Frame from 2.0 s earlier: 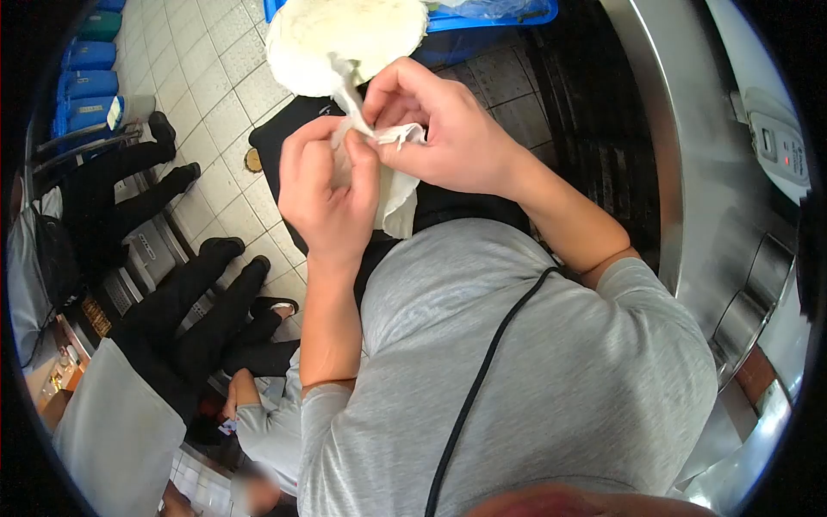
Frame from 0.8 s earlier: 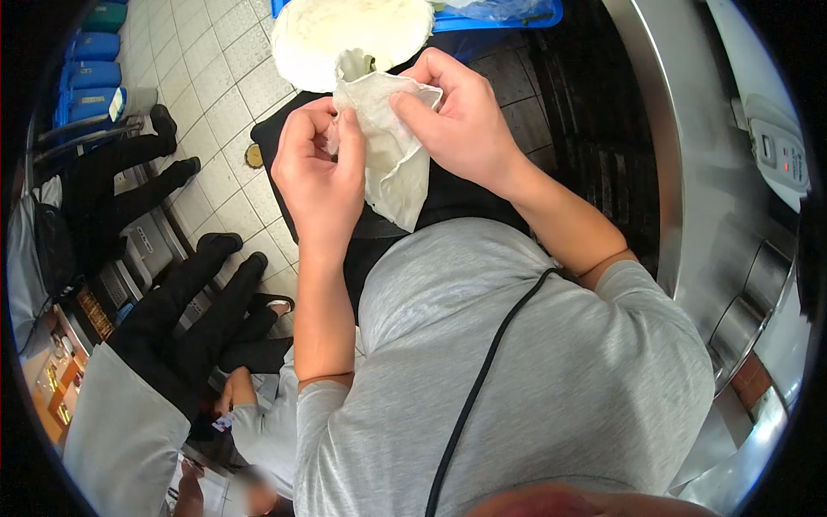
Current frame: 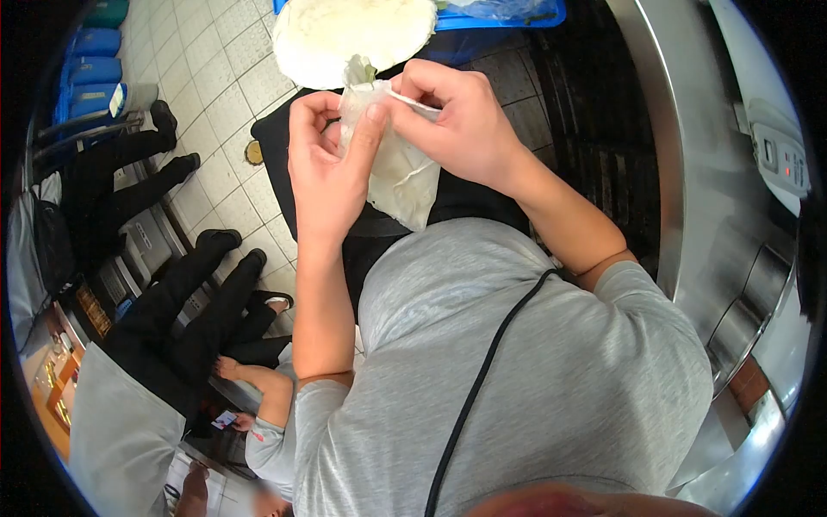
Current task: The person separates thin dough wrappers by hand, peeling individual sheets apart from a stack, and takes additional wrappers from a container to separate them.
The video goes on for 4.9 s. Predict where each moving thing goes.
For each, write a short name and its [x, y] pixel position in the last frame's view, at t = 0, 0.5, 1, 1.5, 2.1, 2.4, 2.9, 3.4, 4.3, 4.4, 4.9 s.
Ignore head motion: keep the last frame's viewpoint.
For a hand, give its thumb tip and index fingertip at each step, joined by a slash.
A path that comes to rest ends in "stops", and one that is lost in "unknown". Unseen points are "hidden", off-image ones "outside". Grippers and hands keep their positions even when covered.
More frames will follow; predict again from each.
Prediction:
thin dough wrapper: [394, 155] [403, 153] [394, 132] [397, 141] [414, 147] [414, 168] [402, 131] [416, 132] [417, 115] [409, 107] [408, 90]
left hand: [365, 107]/[352, 107] [361, 112]/[357, 121] [346, 120]/[337, 124] [359, 117]/[362, 120] [390, 133]/[377, 124] [388, 124]/[374, 134] [339, 130]/[341, 152] [316, 137]/[319, 160] [252, 158]/[251, 179] [243, 157]/[243, 177] [230, 162]/[232, 179]
right hand: [391, 103]/[412, 103] [397, 84]/[415, 66] [407, 86]/[430, 88] [413, 95]/[425, 74] [418, 103]/[438, 101] [411, 128]/[434, 124] [450, 79]/[469, 90] [506, 51]/[515, 64] [566, 19]/[571, 22] [565, 12]/[570, 14] [575, 9]/outside

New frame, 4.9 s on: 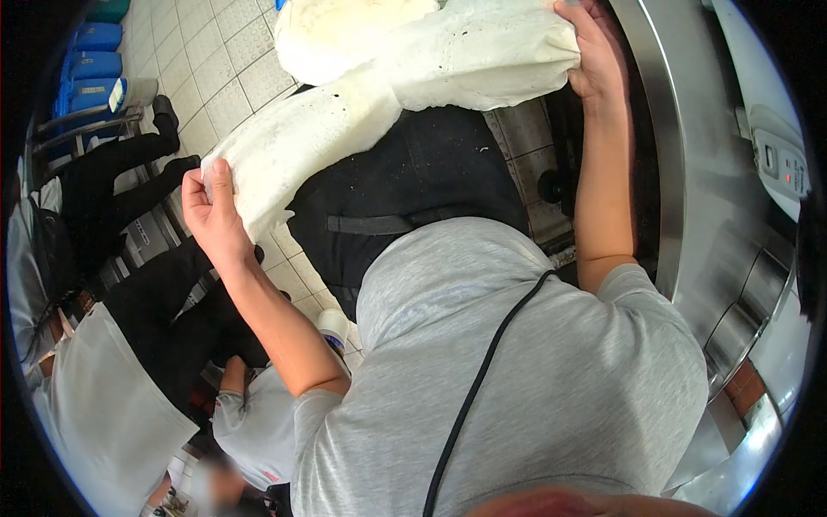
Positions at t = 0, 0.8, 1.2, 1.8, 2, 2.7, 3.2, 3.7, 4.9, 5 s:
thin dough wrapper: [385, 88] [326, 94] [316, 102] [258, 98] [264, 112] [284, 149] [280, 152] [272, 153] outside outside
small green leaf scrap: hidden [329, 162] [306, 170] [271, 126] [268, 129] [522, 0] [533, 11] [526, 15] hidden hidden
left hand: [219, 159]/[221, 175] [294, 131]/[280, 114] [274, 128]/[269, 124] [246, 111]/[241, 111] [243, 112]/[235, 111] [241, 142]/[233, 145] [243, 144]/[236, 146] [222, 149]/[217, 151] [412, 199]/[417, 164] [401, 172]/[398, 149]
right hand: [559, 4]/outside [334, 224]/[316, 144] [336, 227]/[314, 170] [288, 139]/[280, 117] [299, 118]/[294, 93] outside [539, 1]/outside [542, 5]/outside outside outside

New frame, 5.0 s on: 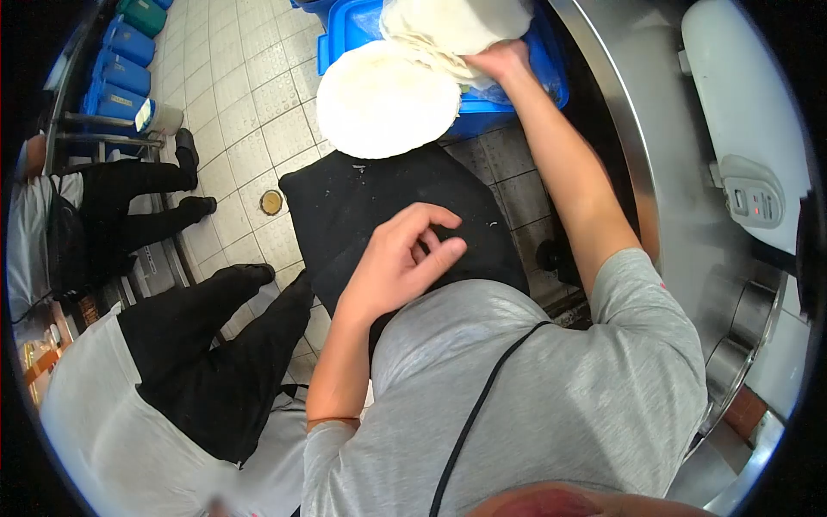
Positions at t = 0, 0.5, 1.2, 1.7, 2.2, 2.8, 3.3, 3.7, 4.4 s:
thin dough wrapper: [456, 22] [486, 51] [486, 51] [486, 51] [486, 51] [486, 51] [486, 51] [486, 51] hidden
stack of round dough wrappers: [388, 100] [391, 101] [406, 135] [398, 147] [414, 161] [465, 150] [411, 180] [421, 172] [429, 173]
left hand: [454, 245]/[451, 225] [365, 132]/[365, 135] [362, 124]/[353, 126] [362, 177]/[371, 134] [376, 172]/[366, 155] [448, 221]/[455, 187] [372, 183]/[363, 173] [375, 183]/[357, 181] [380, 130]/[368, 118]
right hand: [509, 15]/[473, 5] [458, 97]/[460, 117] [449, 97]/[444, 100] [452, 93]/[413, 98] [426, 125]/[436, 124] [443, 122]/[420, 121] [440, 141]/[435, 143] [450, 144]/[459, 140] [445, 128]/[452, 100]

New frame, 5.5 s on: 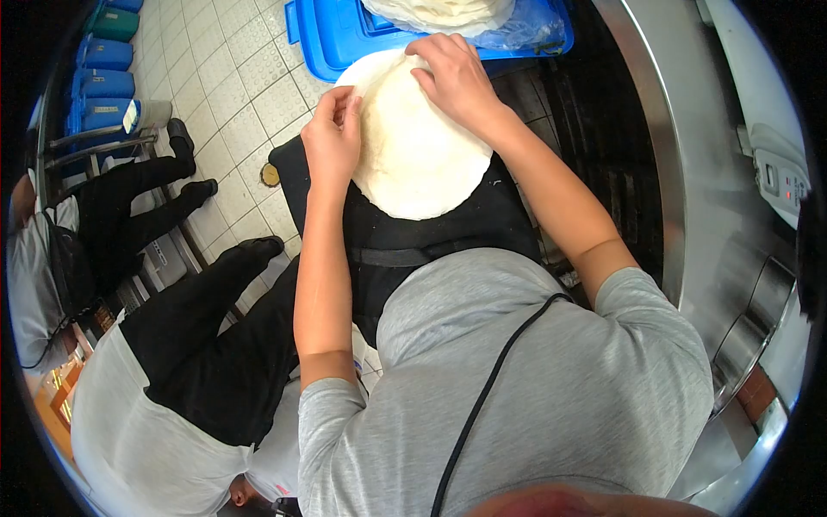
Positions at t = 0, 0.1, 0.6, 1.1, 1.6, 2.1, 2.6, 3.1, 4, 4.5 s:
left hand: [355, 99]/[350, 92] [353, 96]/[351, 91] [347, 90]/[348, 88] [358, 83]/[352, 72] [383, 84]/[383, 77] [379, 87]/[382, 83] [377, 85]/[376, 80] [375, 83]/[375, 77] [370, 95]/[369, 88] [359, 103]/[359, 97]
right hand: [419, 70]/[409, 50] [418, 71]/[407, 56] [405, 70]/[400, 62] [398, 74]/[398, 70] [402, 76]/[397, 72] [410, 71]/[404, 69] [418, 65]/[412, 62] [428, 64]/[418, 59] [440, 70]/[435, 66] [442, 74]/[435, 70]

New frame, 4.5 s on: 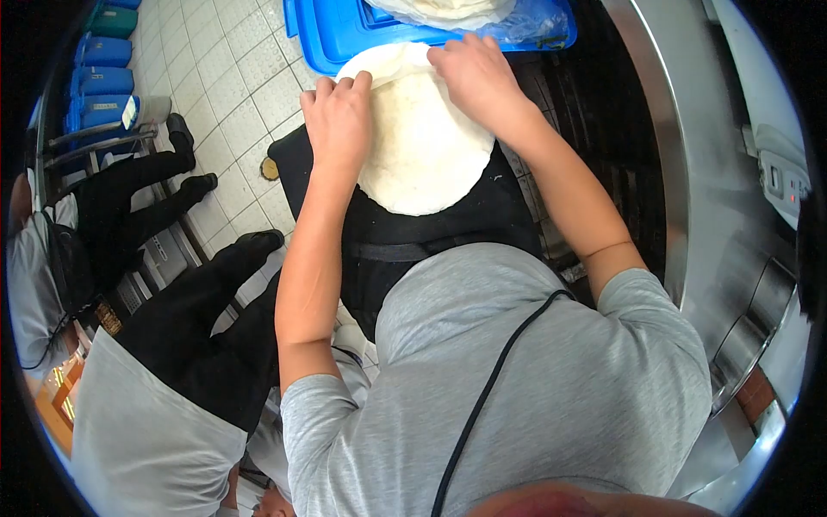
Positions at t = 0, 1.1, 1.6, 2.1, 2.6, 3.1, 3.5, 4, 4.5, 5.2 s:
left hand: [360, 97]/[360, 90] [348, 111]/[338, 108] [348, 118]/[341, 119] [343, 123]/[335, 122] [350, 130]/[338, 130] [369, 102]/[343, 87] [387, 84]/[378, 71] [385, 105]/[389, 98] [383, 137]/[389, 130] [368, 139]/[366, 106]
right hand: [445, 67]/[438, 63] [458, 76]/[455, 71] [457, 97]/[452, 87] [457, 97]/[457, 95] [460, 101]/[459, 96] [427, 95]/[434, 83] [408, 73]/[407, 68] [418, 97]/[409, 89] [422, 125]/[410, 121] [451, 114]/[447, 102]

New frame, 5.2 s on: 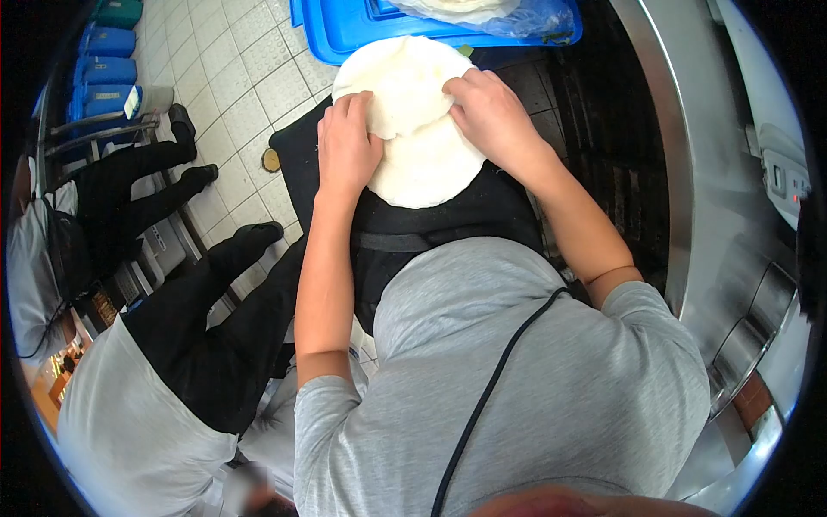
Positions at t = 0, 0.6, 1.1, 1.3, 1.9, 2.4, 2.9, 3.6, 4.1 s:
left hand: [371, 130]/[370, 98] [358, 121]/[356, 100] [363, 123]/[359, 108] [365, 124]/[361, 108] [377, 122]/[364, 94] [394, 130]/[390, 89] [392, 114]/[395, 87] [385, 137]/[391, 120] [391, 160]/[389, 133]
right hand: [454, 108]/[450, 96] [464, 101]/[462, 94] [464, 105]/[459, 100] [461, 108]/[462, 105] [466, 110]/[467, 103] [452, 131]/[446, 125] [436, 106]/[429, 100] [429, 127]/[418, 121] [436, 140]/[415, 132]

